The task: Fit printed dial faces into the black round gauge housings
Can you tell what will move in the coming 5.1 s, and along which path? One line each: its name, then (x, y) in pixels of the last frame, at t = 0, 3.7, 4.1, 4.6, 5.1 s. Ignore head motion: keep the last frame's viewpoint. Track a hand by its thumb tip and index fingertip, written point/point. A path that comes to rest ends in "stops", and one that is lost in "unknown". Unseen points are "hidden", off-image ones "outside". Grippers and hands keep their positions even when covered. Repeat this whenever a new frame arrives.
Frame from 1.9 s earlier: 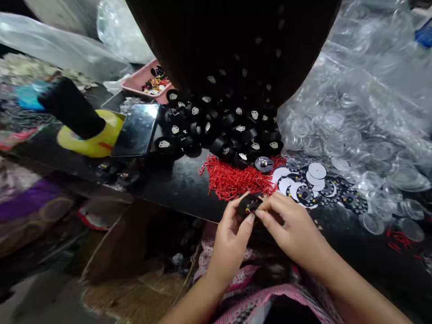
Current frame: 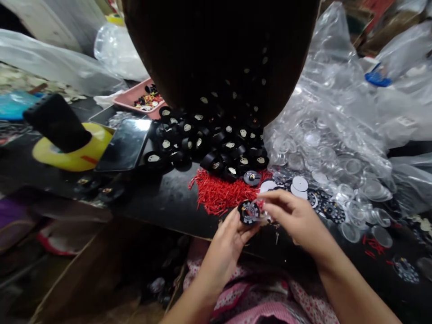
black round gauge housing: hidden (256, 232) (252, 228) (248, 223) (258, 220)
black printed dial face: hidden hidden (285, 207) (289, 211) (275, 220)
left hand: (238, 212)/(249, 206) (241, 238)/(247, 219) (249, 221)/(252, 213) (239, 214)/(250, 210) (252, 218)/(256, 207)
right hand: (270, 199)/(263, 192) (265, 247)/(257, 232) (286, 213)/(280, 201) (293, 207)/(294, 208) (279, 212)/(278, 212)

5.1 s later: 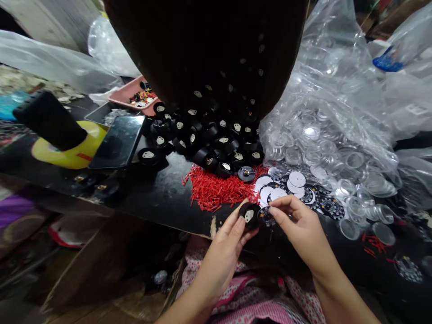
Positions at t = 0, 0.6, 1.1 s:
black round gauge housing: (249, 215) (252, 217) (253, 223)
black printed dial face: (267, 216) (259, 220) (255, 223)
left hand: (243, 213)/(248, 202) (248, 220)/(252, 205) (256, 224)/(255, 210)
right hand: (271, 208)/(271, 207) (260, 211)/(269, 216) (259, 218)/(259, 213)

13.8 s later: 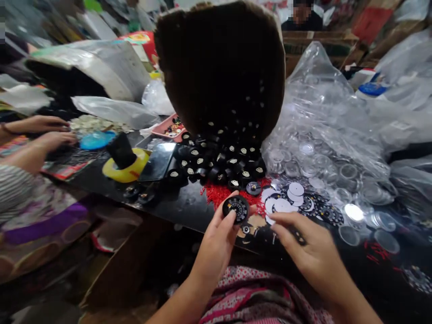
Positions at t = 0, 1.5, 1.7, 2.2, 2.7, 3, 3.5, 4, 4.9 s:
black round gauge housing: (236, 210) (257, 214) (259, 213) (259, 213) (259, 214) (261, 207) (265, 220) (206, 252) hidden
clear round plastic cover: hidden hidden hidden hidden hidden (312, 179) (265, 219) (206, 250) hidden
left hand: (232, 208)/(234, 194) (259, 218)/(256, 210) (259, 215)/(257, 207) (255, 211)/(256, 205) (259, 211)/(260, 208) (255, 206)/(261, 202) (267, 221)/(266, 205) (210, 246)/(213, 236) (232, 214)/(230, 210)
right hand: (273, 225)/(270, 219) (266, 217)/(267, 228) (265, 217)/(271, 229) (266, 211)/(263, 217) (301, 170)/(302, 170) (301, 178)/(300, 174) (269, 201)/(267, 211) (259, 212)/(254, 216) (246, 225)/(241, 211)

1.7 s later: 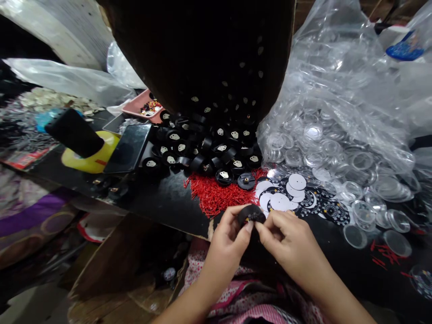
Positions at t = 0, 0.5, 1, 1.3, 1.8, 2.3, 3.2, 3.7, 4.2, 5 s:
black round gauge housing: (251, 217) (252, 214) (253, 215) (255, 208) (259, 225) (189, 257) hidden hidden hidden hidden
clear round plastic cover: hidden hidden hidden (320, 172) (259, 224) (189, 255) hidden hidden hidden hidden
black round gauge housing: hidden hidden hidden hidden hidden hidden (220, 222) (238, 222) (240, 217) (252, 232)
black printed dial face: hidden hidden hidden hidden hidden hidden hidden (282, 203) (261, 224) (253, 232)
left hand: (251, 220)/(250, 209) (247, 213)/(250, 204) (252, 213)/(254, 207) (248, 208)/(255, 201) (261, 226)/(261, 205) (194, 251)/(199, 236) (218, 218)/(218, 210) (230, 212)/(241, 210) (230, 209)/(239, 199) (255, 236)/(258, 218)
right hand: (259, 223)/(266, 239) (260, 214)/(257, 220) (306, 160)/(306, 160) (306, 171)/(305, 166) (265, 204)/(262, 214) (252, 217)/(246, 219) (235, 233)/(229, 213) (282, 203)/(280, 196) (265, 216)/(265, 218) (260, 229)/(260, 223)

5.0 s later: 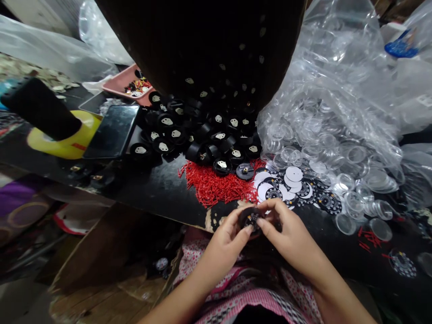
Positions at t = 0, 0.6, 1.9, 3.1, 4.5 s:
black round gauge housing: (250, 221) (224, 210) (242, 204) (244, 206) (259, 215)
black printed dial face: (252, 221) (225, 210) (244, 207) (246, 208) (259, 217)
left hand: (254, 224)/(257, 208) (225, 208)/(224, 200) (245, 212)/(243, 198) (242, 209)/(243, 196) (260, 214)/(260, 193)
right hand: (259, 218)/(259, 212) (249, 190)/(250, 192) (252, 210)/(253, 220) (252, 207)/(249, 213) (266, 192)/(260, 203)

